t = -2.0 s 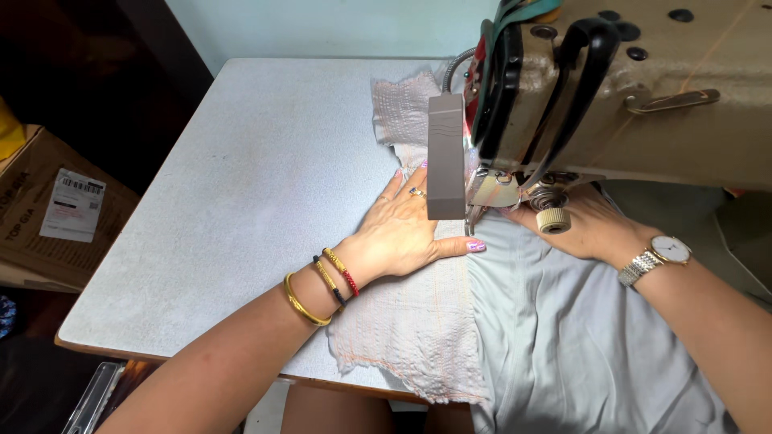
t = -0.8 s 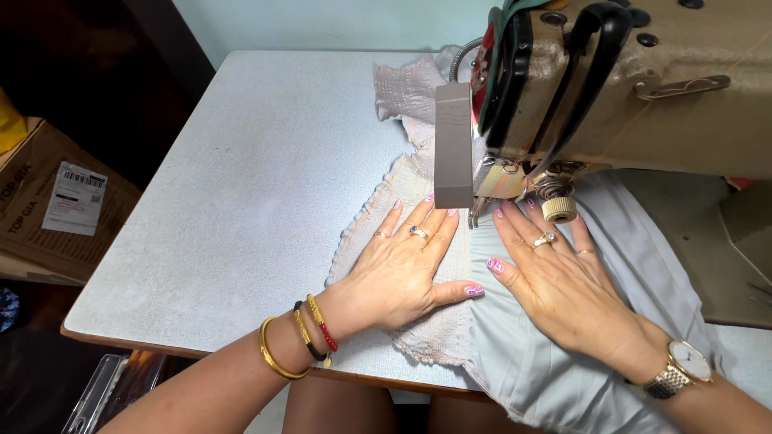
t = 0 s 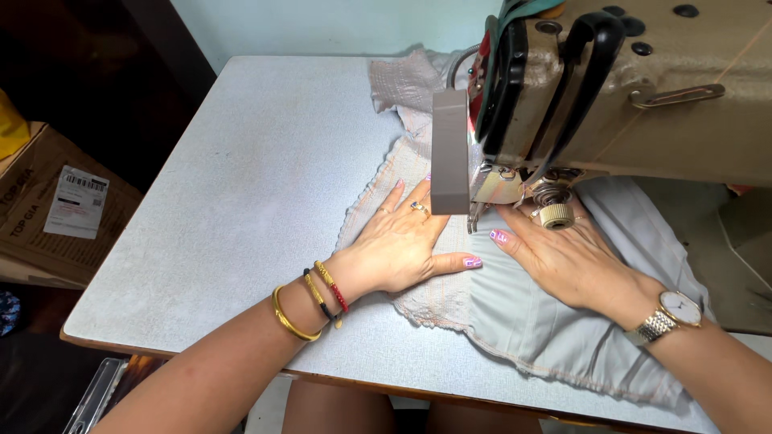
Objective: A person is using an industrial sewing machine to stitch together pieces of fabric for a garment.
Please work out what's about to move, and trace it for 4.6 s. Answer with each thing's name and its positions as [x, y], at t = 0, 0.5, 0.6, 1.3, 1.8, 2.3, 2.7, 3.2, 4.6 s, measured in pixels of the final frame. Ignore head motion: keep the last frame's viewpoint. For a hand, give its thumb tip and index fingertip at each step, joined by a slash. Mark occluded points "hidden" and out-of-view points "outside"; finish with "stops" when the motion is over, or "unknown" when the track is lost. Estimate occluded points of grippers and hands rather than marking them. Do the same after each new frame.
light grey garment with smocked waistband: [513, 259] [509, 238] [510, 240] [491, 226] [488, 216] [483, 202] [481, 176] [486, 158] [431, 343]
left hand: [475, 264]/[471, 189] [478, 238]/[466, 175] [476, 240]/[461, 171] [456, 255]/[458, 212] [457, 236]/[464, 199] [462, 216]/[468, 182] [460, 195]/[465, 167] [448, 144]/[452, 119] [470, 325]/[449, 234]
right hand: [501, 238]/[491, 199] [483, 200]/[495, 201] [494, 206]/[509, 210] [495, 247]/[500, 210] [498, 229]/[498, 206] [490, 194]/[498, 184] [494, 193]/[502, 182] [526, 203]/[531, 208] [526, 258]/[541, 222]

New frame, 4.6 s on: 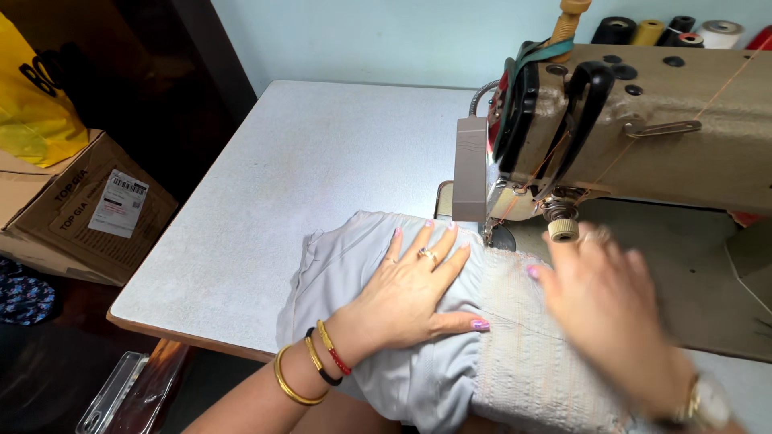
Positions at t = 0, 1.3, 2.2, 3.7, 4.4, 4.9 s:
light grey garment with smocked waistband: [446, 344] [453, 328] [459, 304] [463, 292] [459, 278] [465, 281]
left hand: [483, 328]/[466, 246] [475, 298]/[462, 225] [468, 259]/[478, 200] [464, 280]/[471, 239] [466, 239]/[483, 207] [474, 249]/[459, 239]
right hand: [538, 272]/[552, 240] [516, 291]/[520, 240] [517, 259]/[522, 231] [517, 285]/[526, 235] [526, 249]/[534, 236] [530, 242]/[537, 236]

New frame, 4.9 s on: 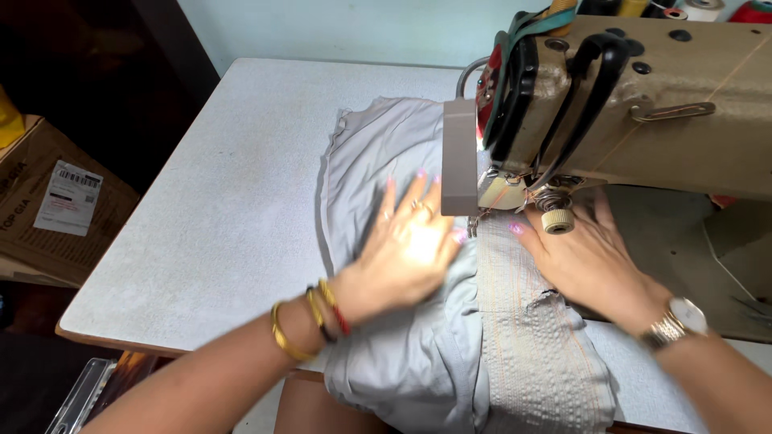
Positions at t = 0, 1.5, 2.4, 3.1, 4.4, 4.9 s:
light grey garment with smocked waistband: [452, 271] [449, 258] [443, 250] [438, 235] [437, 208] [434, 192]
left hand: [462, 239]/[445, 228] [448, 228]/[462, 197] [445, 291]/[453, 247] [443, 259]/[458, 223] [447, 201]/[465, 184] [449, 200]/[463, 177]
right hand: [518, 228]/[524, 222] [507, 225]/[515, 207] [492, 288]/[498, 237] [499, 263]/[500, 216] [490, 206]/[499, 191] [494, 200]/[511, 194]

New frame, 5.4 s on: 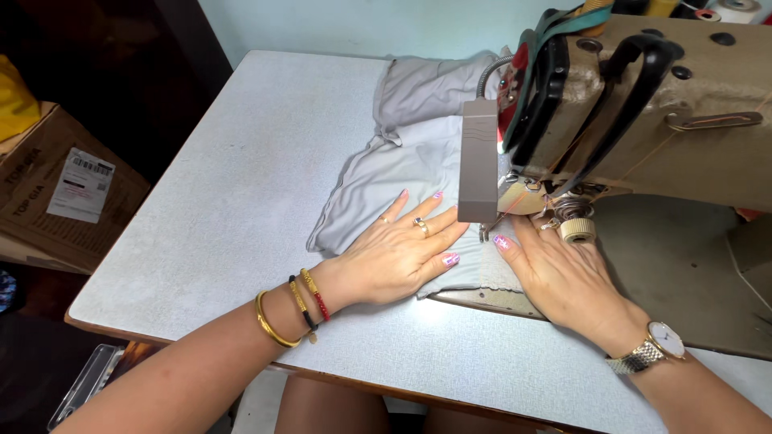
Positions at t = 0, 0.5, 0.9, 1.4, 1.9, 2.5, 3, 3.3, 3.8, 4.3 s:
light grey garment with smocked waistband: [440, 181] [447, 169] [448, 155] [449, 163] [385, 205] [438, 338] [487, 348] [490, 351] [506, 347] [509, 335]
left hand: [454, 257]/[468, 221] [463, 233]/[481, 200] [459, 211]/[478, 185] [476, 178]/[478, 154] [426, 204]/[386, 189] [498, 409]/[388, 419] [472, 318]/[473, 251] [491, 326]/[472, 248] [497, 316]/[470, 239] [496, 289]/[469, 218]
right hand: [501, 241]/[508, 214] [492, 211]/[499, 202] [499, 198]/[506, 190] [505, 205]/[533, 221] [517, 255]/[504, 243] [546, 282]/[522, 250] [491, 325]/[516, 264] [510, 326]/[519, 264] [522, 309]/[517, 249] [527, 290]/[518, 232]

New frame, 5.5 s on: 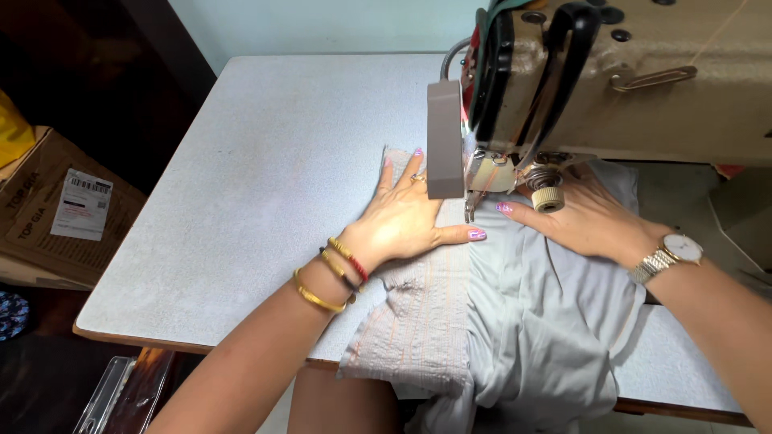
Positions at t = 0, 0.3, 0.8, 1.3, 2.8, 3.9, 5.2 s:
light grey garment with smocked waistband: [501, 289] [496, 295] [491, 295] [487, 291] [485, 293] [502, 285] [499, 279]
left hand: [480, 236]/[473, 167] [481, 282]/[461, 227] [477, 287]/[454, 219] [477, 264]/[456, 202] [468, 288]/[452, 223] [477, 260]/[463, 189] [475, 286]/[452, 215]
right hand: [503, 205]/[504, 167] [487, 261]/[501, 211] [499, 276]/[500, 223] [499, 253]/[500, 205] [495, 287]/[495, 232] [507, 236]/[492, 196] [496, 274]/[491, 224]

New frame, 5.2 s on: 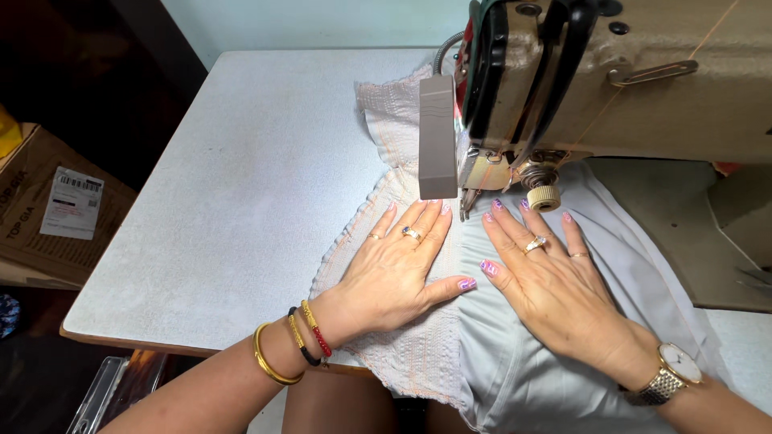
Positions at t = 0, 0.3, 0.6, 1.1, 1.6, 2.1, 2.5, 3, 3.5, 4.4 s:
light grey garment with smocked waistband: [495, 277] [496, 272] [495, 263] [498, 249] [496, 245] [483, 232] [481, 225] [481, 213] [479, 199] [471, 155]
left hand: [470, 285]/[447, 213] [470, 273]/[446, 203] [473, 261]/[460, 185] [470, 243]/[468, 173] [471, 235]/[458, 170] [458, 299]/[450, 205] [455, 295]/[457, 198] [455, 268]/[469, 181] [464, 244]/[463, 168] [443, 170]/[446, 147]
right hand: [492, 272]/[486, 221] [495, 261]/[485, 210] [498, 248]/[487, 201] [497, 221]/[484, 188] [498, 220]/[501, 202] [487, 262]/[486, 214] [494, 245]/[488, 202] [494, 220]/[490, 192] [478, 184]/[491, 192] [487, 155]/[507, 166]

